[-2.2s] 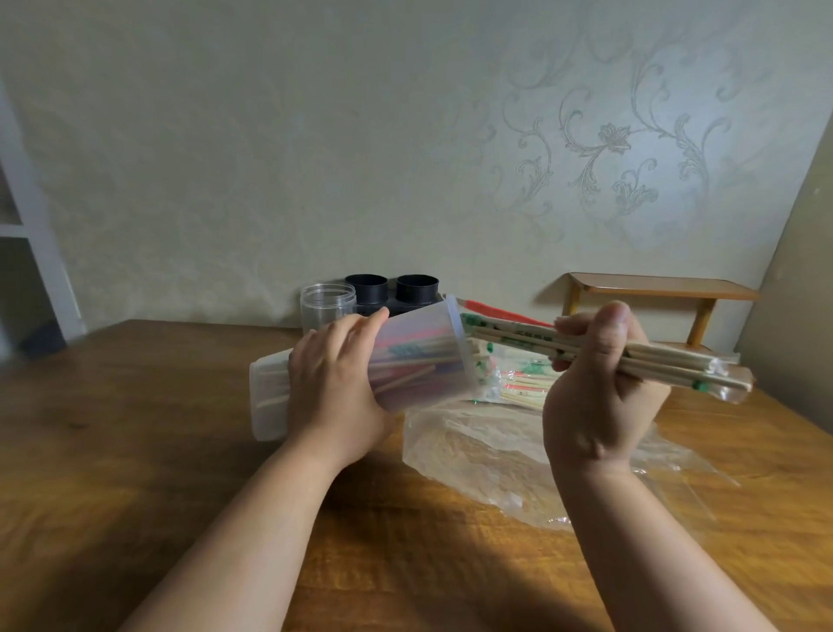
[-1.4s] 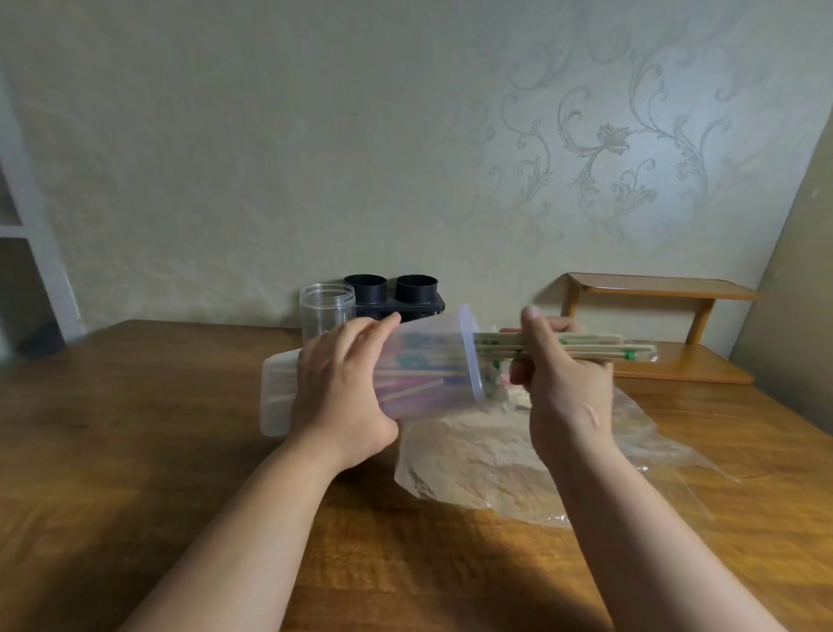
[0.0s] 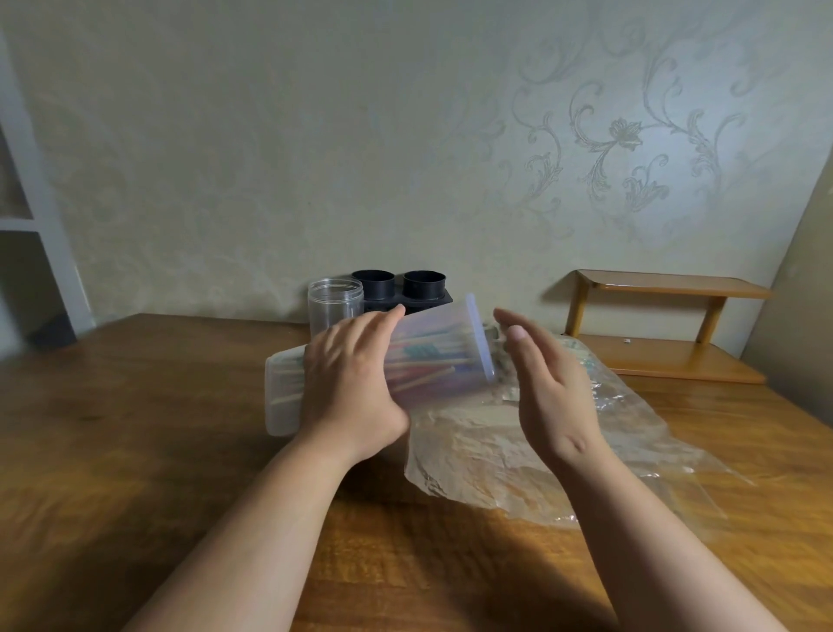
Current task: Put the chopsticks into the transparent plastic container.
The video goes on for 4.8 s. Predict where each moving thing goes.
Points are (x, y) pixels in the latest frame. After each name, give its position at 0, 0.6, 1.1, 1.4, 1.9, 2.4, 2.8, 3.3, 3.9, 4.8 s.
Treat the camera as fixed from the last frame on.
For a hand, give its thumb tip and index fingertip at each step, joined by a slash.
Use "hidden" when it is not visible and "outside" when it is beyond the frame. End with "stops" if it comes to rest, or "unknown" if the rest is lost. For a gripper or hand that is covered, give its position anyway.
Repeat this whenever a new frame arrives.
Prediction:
translucent plastic container: (377, 370) (369, 363) (365, 360) stops
clear plastic bag of chopsticks: (536, 434) (536, 434) (536, 434) (537, 433) (540, 431) (541, 429) (546, 427) stops
left hand: (400, 401)/(395, 305) (394, 389)/(373, 293) stops
right hand: (513, 330)/(490, 309) (493, 398)/(490, 419) (515, 432)/(507, 451) (512, 457)/(498, 481) (467, 469)/(450, 461) (448, 453)/(479, 465) (449, 481)/(452, 420) (444, 409)/(467, 468) (484, 425)/(486, 398) (469, 403)/(475, 388)

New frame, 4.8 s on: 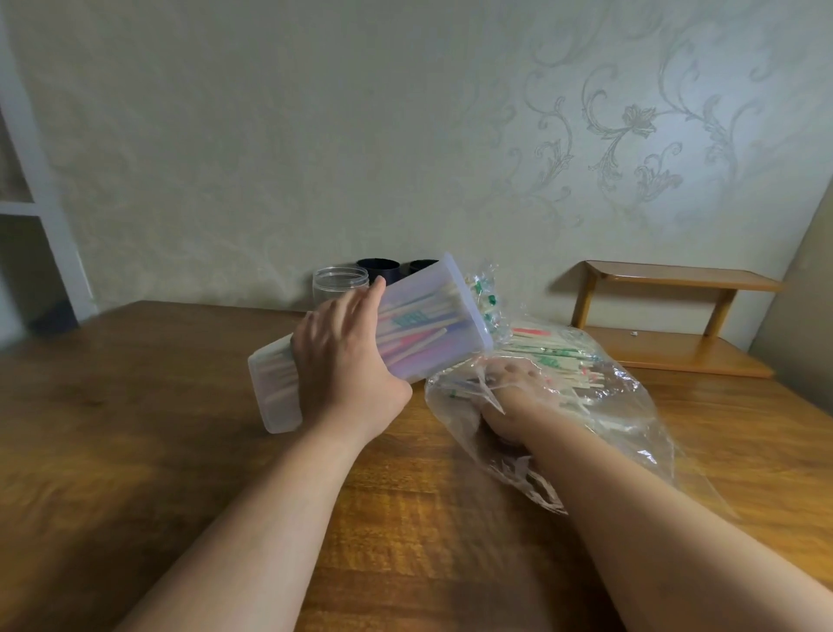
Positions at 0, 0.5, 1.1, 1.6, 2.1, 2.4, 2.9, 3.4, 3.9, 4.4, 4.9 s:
translucent plastic container: (370, 348) (372, 350) (369, 351) (370, 350) (369, 351) (365, 350) (362, 350) (378, 354) (382, 360) (390, 367) (392, 371)
bunch of green and blue wrapped chopsticks: (523, 388) (541, 421) (567, 446) (570, 452) (598, 434) (595, 405) (566, 357) (611, 351) (664, 348) (657, 346) (585, 331)
left hand: (397, 376)/(374, 277) (396, 376)/(377, 280) (400, 377)/(377, 282) (399, 377)/(378, 281) (399, 380)/(378, 281) (394, 377)/(366, 274) (393, 362)/(365, 272) (402, 385)/(396, 288) (411, 394)/(410, 294) (403, 403)/(424, 306) (409, 408)/(428, 313)
right hand: (476, 393)/(481, 378) (507, 425)/(506, 422) (513, 428)/(503, 430) (517, 439)/(513, 445) (494, 418)/(505, 417) (490, 413)/(500, 409) (530, 330)/(562, 368) (584, 297)/(562, 304) (647, 291)/(585, 319) (630, 296)/(583, 325) (561, 287)/(540, 316)

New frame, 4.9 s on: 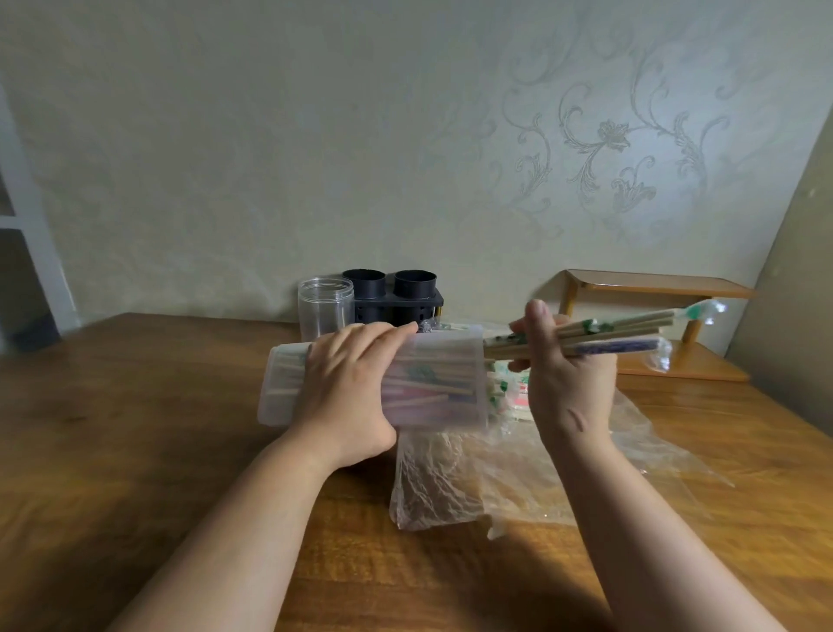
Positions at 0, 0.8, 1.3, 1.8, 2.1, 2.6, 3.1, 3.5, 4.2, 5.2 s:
translucent plastic container: (374, 382) (378, 377) (378, 376) (377, 375) (378, 378) (379, 380) (375, 381) (376, 378) (356, 372) (354, 370)
bunch of green and blue wrapped chopsticks: (557, 341) (523, 337) (495, 335) (464, 344) (452, 345) (432, 354) (420, 355) (404, 356) hidden hidden
left hand: (391, 418)/(409, 325) (390, 418)/(409, 317) (393, 414)/(405, 315) (393, 415)/(405, 315) (392, 417)/(406, 319) (399, 422)/(405, 323) (399, 421)/(407, 323) (393, 419)/(404, 320) (385, 398)/(377, 306) (382, 400)/(373, 303)
right hand: (534, 299)/(515, 327) (502, 309)/(501, 313) (495, 323)/(516, 316) (517, 328)/(530, 323) (554, 309)/(533, 316) (543, 334)/(531, 306) (533, 339)/(528, 317) (508, 332)/(474, 318) (500, 396)/(491, 421) (512, 438)/(462, 411)

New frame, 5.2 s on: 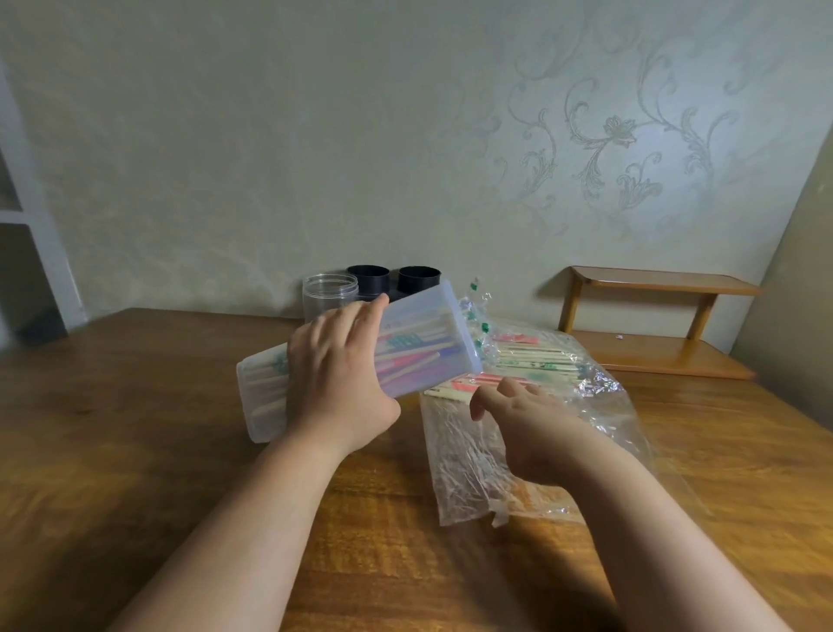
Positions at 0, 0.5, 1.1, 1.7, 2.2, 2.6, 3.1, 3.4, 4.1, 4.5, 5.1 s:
bunch of bare and red-wrapped chopsticks: hidden hidden hidden hidden hidden hidden hidden (524, 413) (537, 440) (542, 445) (568, 452)
right hand: (516, 434)/(466, 406) (528, 411)/(473, 373) (524, 408)/(481, 349) (506, 417)/(520, 430) (547, 436)/(540, 447) (561, 453)/(544, 410) (465, 411)/(476, 376) (495, 426)/(487, 399) (497, 417)/(497, 423) (494, 426)/(488, 420) (469, 439)/(494, 428)

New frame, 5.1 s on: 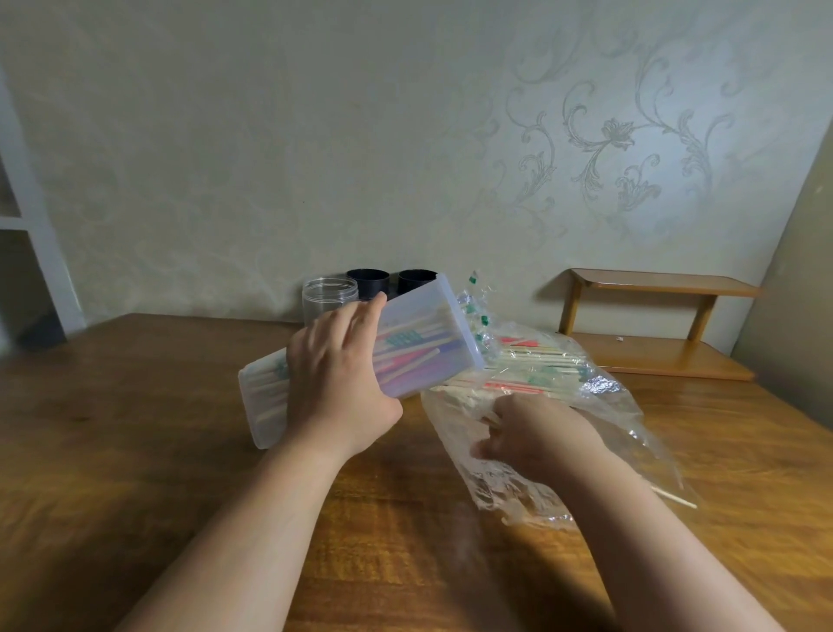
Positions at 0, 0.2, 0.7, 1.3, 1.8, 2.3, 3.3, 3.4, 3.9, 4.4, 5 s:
translucent plastic container: (361, 365) (362, 366) (353, 364) (359, 365) (365, 371) (365, 370) (380, 378) stops
clear plastic bag of chopsticks: (547, 425) (546, 426) (539, 409) (529, 431) stops
bunch of bare and red-wrapped chopsticks: (570, 456) (572, 450) (548, 382) (557, 356) (582, 355) (589, 356) (523, 348) (519, 350) (494, 348) (478, 352) (451, 354)
left hand: (394, 393)/(376, 295) (393, 395)/(377, 296) (396, 381)/(368, 291) (380, 392)/(379, 292) (392, 402)/(392, 307) (388, 400)/(389, 306) (403, 415)/(411, 319) stops
right hand: (471, 443)/(496, 432) (476, 449)/(508, 444) (479, 385)/(517, 394) (544, 306)/(543, 332) (575, 306)/(529, 321) (584, 306)/(535, 319) (510, 318)/(523, 336) (532, 320)/(524, 347) (548, 318)/(500, 327) (544, 337)/(507, 335) (580, 336)/(569, 322)

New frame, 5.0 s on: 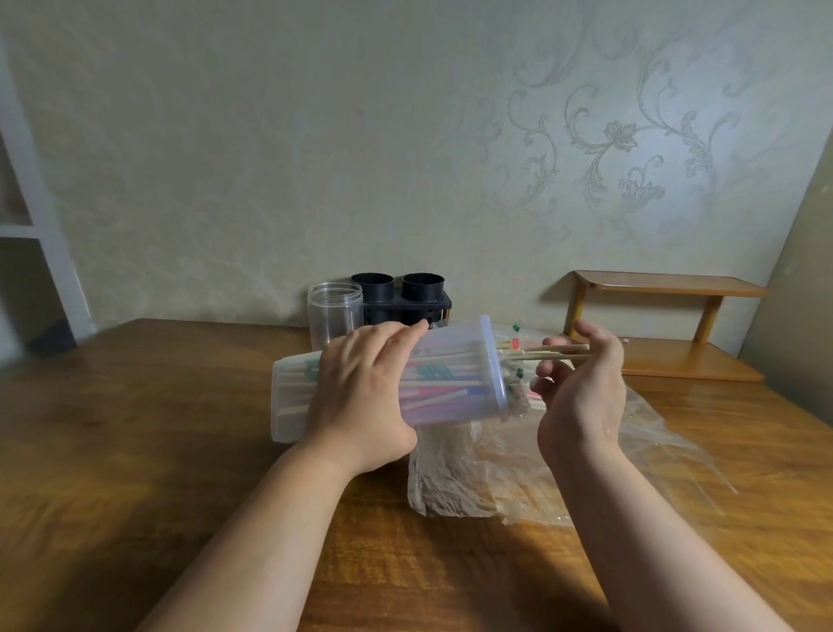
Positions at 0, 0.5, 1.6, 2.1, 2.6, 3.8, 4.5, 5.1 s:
translucent plastic container: (389, 382) (388, 380) (374, 370) stops
clear plastic bag of chopsticks: (534, 435) (534, 435) (534, 435) (534, 435) (543, 430) (547, 420) stops
bunch of bare and red-wrapped chopsticks: (456, 357) (427, 358) hidden hidden hidden hidden hidden hidden
bunch of wooden chopsticks: hidden hidden hidden hidden hidden (523, 397) (524, 413) (527, 421)
left hand: (410, 420)/(418, 323) (407, 419)/(415, 321) (402, 400)/(389, 304) stops
right hand: (584, 339)/(573, 324) (546, 316)/(532, 302) (521, 382)/(513, 409) (505, 441)/(518, 470) (526, 443)/(487, 445) (462, 416)/(480, 384) (491, 411)/(477, 409) (491, 400)/(484, 397)

